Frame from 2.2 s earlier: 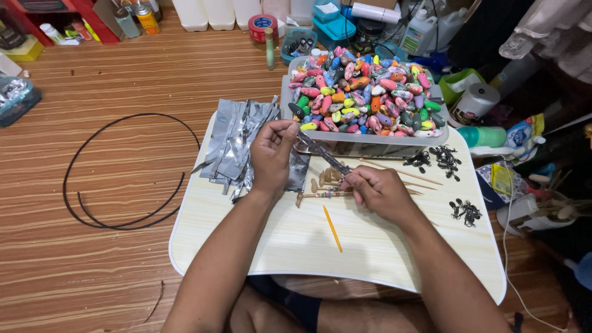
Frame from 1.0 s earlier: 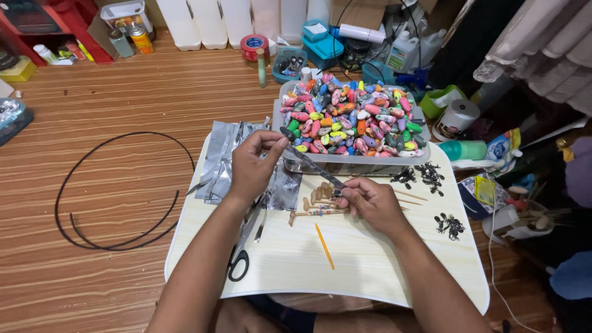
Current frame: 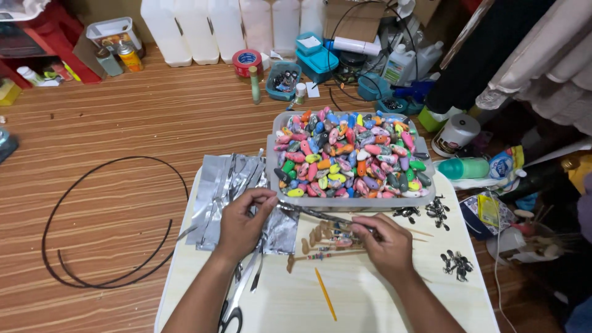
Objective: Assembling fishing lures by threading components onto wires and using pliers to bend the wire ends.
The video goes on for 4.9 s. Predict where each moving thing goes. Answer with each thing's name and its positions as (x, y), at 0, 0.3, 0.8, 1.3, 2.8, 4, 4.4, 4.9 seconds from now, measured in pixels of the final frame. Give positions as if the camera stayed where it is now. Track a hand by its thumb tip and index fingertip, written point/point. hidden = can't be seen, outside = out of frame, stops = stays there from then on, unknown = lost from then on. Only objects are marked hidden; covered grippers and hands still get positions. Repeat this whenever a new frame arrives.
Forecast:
silver foil strips: (316, 215) (316, 216) (319, 213) (324, 215) (355, 174) (372, 84) (370, 90) (369, 93)
left hand: (274, 202)/(274, 197) (275, 206)/(275, 198) (278, 205)/(280, 200) (281, 209)/(283, 204) (299, 157)/(306, 152) (339, 78)/(340, 73) (343, 87)/(345, 84) (342, 90)/(344, 88)
right hand: (354, 230)/(353, 220) (354, 229)/(355, 221) (357, 227)/(357, 221) (366, 225)/(364, 219) (412, 193)/(409, 183) (405, 90)/(405, 84) (395, 98)/(398, 91) (396, 102)/(399, 97)

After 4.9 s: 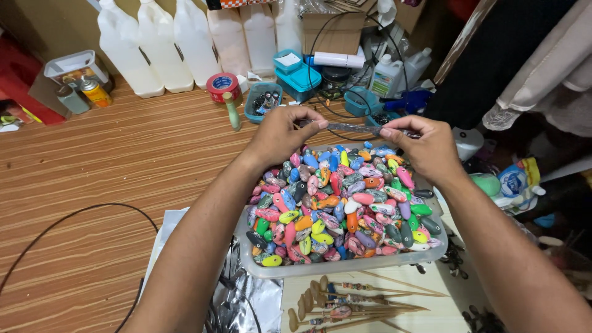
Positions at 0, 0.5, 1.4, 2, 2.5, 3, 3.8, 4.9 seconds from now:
silver foil strips: (353, 128) (356, 134) (352, 132) (349, 225) (346, 316) (336, 331) outside outside
single silver foil strip: hidden hidden hidden hidden hidden hidden (230, 273) (323, 307)
left hand: (321, 128)/(323, 125) (319, 133)/(319, 127) (311, 126)/(309, 123) (298, 221)/(298, 214) (301, 305)/(304, 302) (320, 325)/(319, 316) (221, 270)/(226, 253) (291, 319)/(297, 312)
right hand: (386, 135)/(389, 127) (389, 141)/(389, 135) (397, 138)/(393, 131) (406, 218)/(401, 200) (386, 306)/(377, 292) (345, 324)/(343, 315) (323, 327)/(320, 320) (343, 304)/(339, 293)

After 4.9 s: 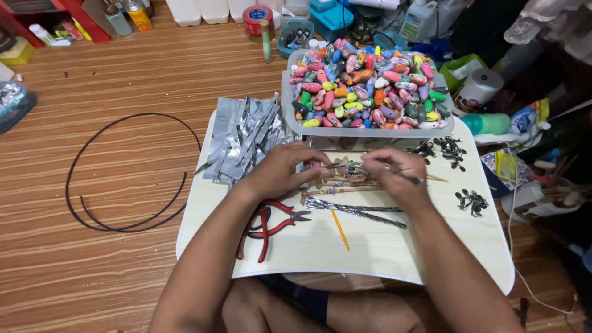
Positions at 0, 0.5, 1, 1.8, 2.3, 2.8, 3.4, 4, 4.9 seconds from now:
silver foil strips: (356, 210) (356, 210) (344, 208) (342, 194) (344, 184) (341, 181) (341, 177) (340, 179) (344, 184)
single silver foil strip: (350, 166) (363, 193) hidden hidden hidden hidden hidden hidden hidden
left hand: (323, 172)/(328, 167) (326, 209)/(329, 201) (326, 212)/(326, 202) (329, 194)/(335, 180) (329, 159)/(338, 159) (321, 153)/(329, 169) (322, 153)/(326, 144) (326, 157)/(329, 147) (329, 161)/(329, 150)
right hand: (366, 166)/(364, 160) (397, 175)/(397, 179) (345, 228)/(348, 203) (356, 205)/(357, 200) (338, 185)/(340, 164) (338, 179)/(335, 161) (340, 175)/(336, 158) (340, 177)/(333, 156) (342, 180)/(334, 153)

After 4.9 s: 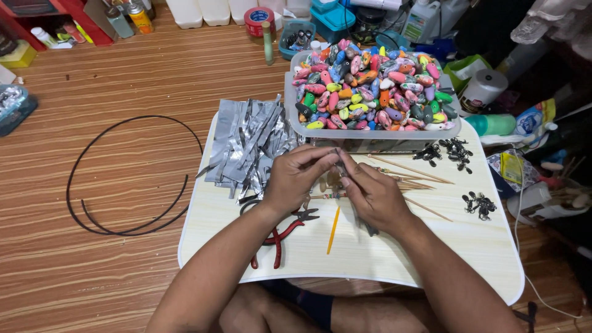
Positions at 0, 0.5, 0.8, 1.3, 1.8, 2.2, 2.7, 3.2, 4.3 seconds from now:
silver foil strips: (350, 185) (355, 206) (356, 212) (361, 221) (353, 199) (329, 167) (322, 156) (337, 140) (364, 213)
left hand: (333, 162)/(334, 150) (337, 163)/(340, 155) (338, 167)/(342, 159) (339, 166)/(345, 162) (329, 156)/(330, 152) (306, 136)/(309, 132) (288, 124)/(290, 121) (292, 131)/(295, 126) (311, 212)/(315, 213)
right hand: (347, 181)/(338, 153) (341, 183)/(339, 186) (345, 176)/(338, 193) (346, 173)/(341, 196) (343, 175)/(339, 198) (341, 178)/(337, 200) (347, 176)/(345, 197) (384, 152)/(377, 160) (415, 199)/(410, 196)

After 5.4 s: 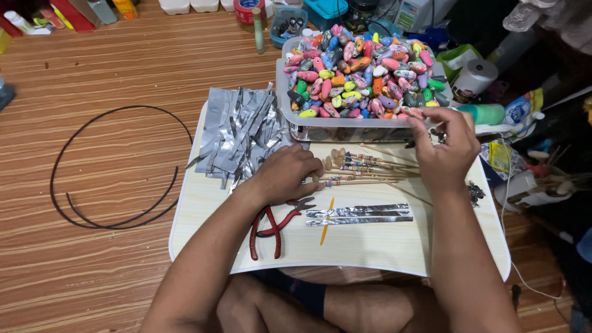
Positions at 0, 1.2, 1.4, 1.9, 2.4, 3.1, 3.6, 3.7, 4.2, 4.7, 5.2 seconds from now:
bundle of beaded wooden sticks: (361, 167) (351, 167) (352, 167) (363, 153) (374, 150) (381, 155) (291, 103) (291, 100) (314, 121) (346, 136) (358, 171)
plain wooden skewers: (388, 154) (388, 154) (388, 154) (388, 154) (388, 154) (388, 154) (373, 152) (371, 154) (376, 148) (362, 135) hidden
left hand: (320, 188)/(316, 176) (315, 188)/(318, 159) (317, 188)/(321, 160) (322, 175)/(323, 144) (317, 172)/(312, 114) (349, 187)/(350, 173) (296, 129)/(305, 141) (292, 128)/(303, 141) (319, 146)/(330, 154) (335, 159)/(337, 171) (350, 195)/(347, 197)
right hand: (408, 117)/(425, 114) (367, 185)/(365, 162) (367, 184)/(363, 161) (376, 165)/(370, 147) (379, 153)/(378, 141) (362, 155)/(362, 150) (378, 168)/(381, 152) (381, 162)/(377, 154) (381, 149)/(384, 137) (358, 153)/(367, 143) (377, 148)/(409, 106)

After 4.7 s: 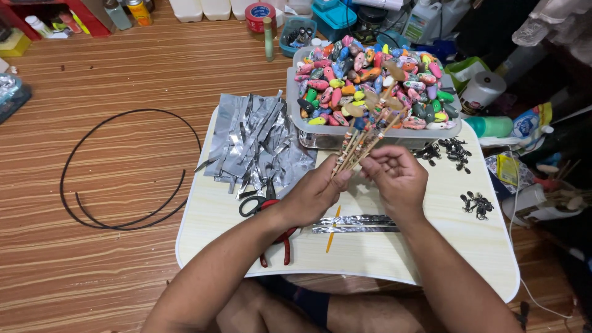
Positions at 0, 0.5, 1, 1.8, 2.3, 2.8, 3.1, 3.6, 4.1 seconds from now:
bundle of beaded wooden sticks: (357, 143) (369, 179) (352, 188) (328, 179) (206, 179) (167, 182) (159, 175) (165, 189) (170, 202)
left hand: (345, 166)/(347, 178) (359, 202)/(356, 204) (354, 199)/(352, 198) (338, 181)/(336, 186) (217, 178)/(221, 179) (182, 176)/(182, 177) (173, 171)/(173, 170) (181, 162)/(164, 150) (284, 153)/(281, 131)
right hand: (367, 161)/(376, 152) (387, 157)/(419, 117) (388, 148)/(432, 115) (352, 166)/(362, 127) (255, 180)/(250, 142) (221, 181)/(217, 147) (224, 180)/(219, 148) (242, 169)/(241, 140) (322, 153)/(323, 134)

